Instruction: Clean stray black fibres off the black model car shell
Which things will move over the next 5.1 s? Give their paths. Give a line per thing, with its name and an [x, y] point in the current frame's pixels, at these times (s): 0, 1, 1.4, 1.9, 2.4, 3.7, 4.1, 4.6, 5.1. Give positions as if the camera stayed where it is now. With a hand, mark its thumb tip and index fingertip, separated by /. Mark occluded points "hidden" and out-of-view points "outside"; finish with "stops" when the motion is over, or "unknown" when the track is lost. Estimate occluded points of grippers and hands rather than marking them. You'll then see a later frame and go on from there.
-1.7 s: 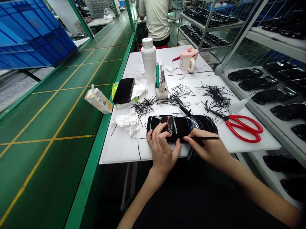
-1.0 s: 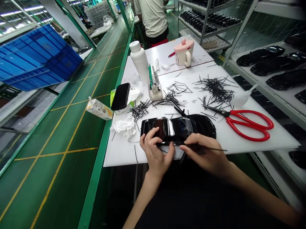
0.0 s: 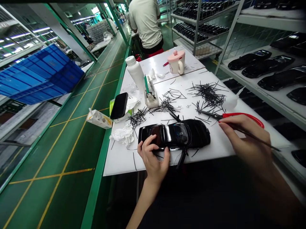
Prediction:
black model car shell: [175, 135] [170, 139] [169, 141] [167, 140] [167, 138] [164, 139] [167, 140] [168, 144] [170, 141]
black tweezers: [249, 134] [203, 133] stops
thin metal pick: hidden [148, 96] [147, 97] [163, 103] [176, 144] [175, 147] [165, 117] [146, 94] hidden
left hand: [164, 148]/[159, 151] [158, 153]/[157, 155] [158, 155]/[159, 152] [161, 153]/[163, 144] [163, 152]/[164, 143] [181, 179]/[165, 151] [169, 162]/[160, 150] [149, 163]/[146, 153] [155, 187]/[160, 163]
right hand: [221, 126]/[219, 123] [146, 98]/[147, 95] [142, 91]/[145, 91] [167, 85]/[177, 92] [184, 139]/[188, 145] [182, 145]/[183, 147] [170, 115]/[173, 117] [141, 90]/[145, 90] [182, 124]/[180, 115]

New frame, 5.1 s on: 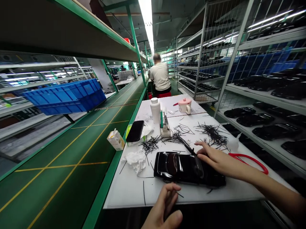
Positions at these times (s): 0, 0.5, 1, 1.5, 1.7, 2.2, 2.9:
black model car shell: [189, 169] [181, 167] [179, 165] [175, 169] [174, 168] [172, 165] [172, 167]
black tweezers: [209, 163] [209, 163] [222, 163] [220, 168] [228, 166] [213, 155] [206, 163]
left hand: [180, 215]/[180, 192] [175, 156]/[170, 157] [185, 197]/[174, 186] [175, 199]/[162, 184] [174, 195]/[155, 176] [176, 187]/[153, 168] [170, 195]/[154, 175]
right hand: [199, 154]/[195, 147] [210, 213]/[195, 188] [223, 153]/[211, 153] [220, 169]/[213, 168] [222, 170]/[215, 164] [202, 159]/[197, 157] [196, 166]/[193, 166]

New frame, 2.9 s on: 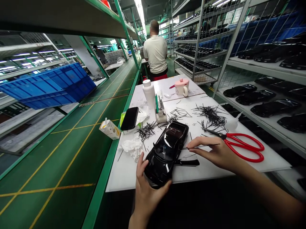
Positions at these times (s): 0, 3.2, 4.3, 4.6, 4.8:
black tweezers: [201, 149] [235, 180] [215, 158] [205, 151] [203, 150]
left hand: [166, 178]/[148, 162] [180, 178]/[178, 175] [156, 167]/[154, 170] [127, 171]/[132, 172] [122, 171]/[126, 171]
right hand: [191, 151]/[188, 151] [225, 185]/[222, 187] [204, 164]/[200, 161] [194, 154]/[190, 151] [194, 152]/[189, 151]

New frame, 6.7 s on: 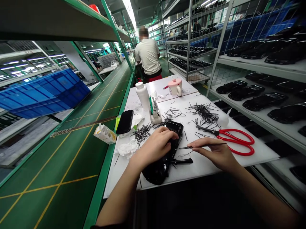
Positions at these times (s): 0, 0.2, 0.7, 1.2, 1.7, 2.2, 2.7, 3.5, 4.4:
black tweezers: [206, 146] [196, 148] [182, 140] [176, 133] [193, 133] [189, 128] stops
thin black strip: hidden hidden hidden hidden hidden hidden hidden [187, 122] [195, 122]
left hand: [168, 142]/[180, 141] [165, 135]/[175, 134] [166, 141]/[175, 140] [173, 146]/[176, 145] [175, 141]/[174, 132] [174, 138]/[172, 131] [171, 152]/[174, 148] [174, 138]/[173, 133] [174, 138]/[173, 134]
right hand: [192, 150]/[191, 148] [189, 152]/[185, 150] [189, 149]/[188, 147] [195, 146]/[197, 144] [202, 138]/[205, 138] [187, 123]/[189, 121] [186, 120]/[187, 119] [190, 123]/[189, 124] [197, 129]/[197, 134]

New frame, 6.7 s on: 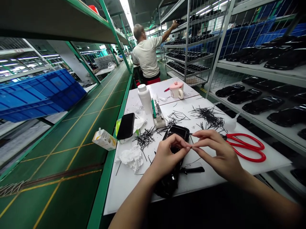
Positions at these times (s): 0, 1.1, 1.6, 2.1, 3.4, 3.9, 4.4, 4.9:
thin black strip: [192, 146] [189, 150] [196, 151] [197, 148] [183, 161] [183, 161] [191, 153] [191, 153]
left hand: [191, 149]/[185, 149] [181, 149]/[181, 150] [181, 151]/[180, 151] [179, 150]/[181, 150] [172, 141]/[174, 139] [173, 142]/[176, 140] [187, 154]/[191, 152] [188, 154]/[186, 152]
right hand: [196, 147]/[194, 149] [197, 146]/[192, 145] [189, 150]/[187, 153] [190, 154]/[190, 156] [187, 163]/[182, 163] [187, 164]/[183, 165] [193, 156]/[192, 159] [192, 151]/[192, 155]

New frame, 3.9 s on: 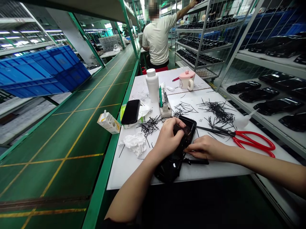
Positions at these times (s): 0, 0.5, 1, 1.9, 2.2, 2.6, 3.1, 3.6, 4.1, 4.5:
red-handled scissors: [247, 140] [247, 140] [247, 140] [257, 140] [232, 155] [225, 157] [224, 158] [225, 157] [224, 157] [244, 142]
thin black strip: [185, 151] [196, 144] [196, 144] hidden hidden [193, 136] [197, 133] [200, 135] [199, 132] hidden
left hand: [179, 131]/[182, 129] [192, 144]/[197, 143] [194, 144]/[192, 142] [188, 135]/[182, 136] stops
right hand: [189, 154]/[185, 155] [197, 147]/[196, 150] [197, 142]/[196, 146] [259, 143]/[258, 125] [232, 159]/[226, 145] [221, 160]/[216, 147] [220, 162]/[214, 149] [220, 160]/[216, 148] [220, 160]/[216, 149] [242, 143]/[238, 133]

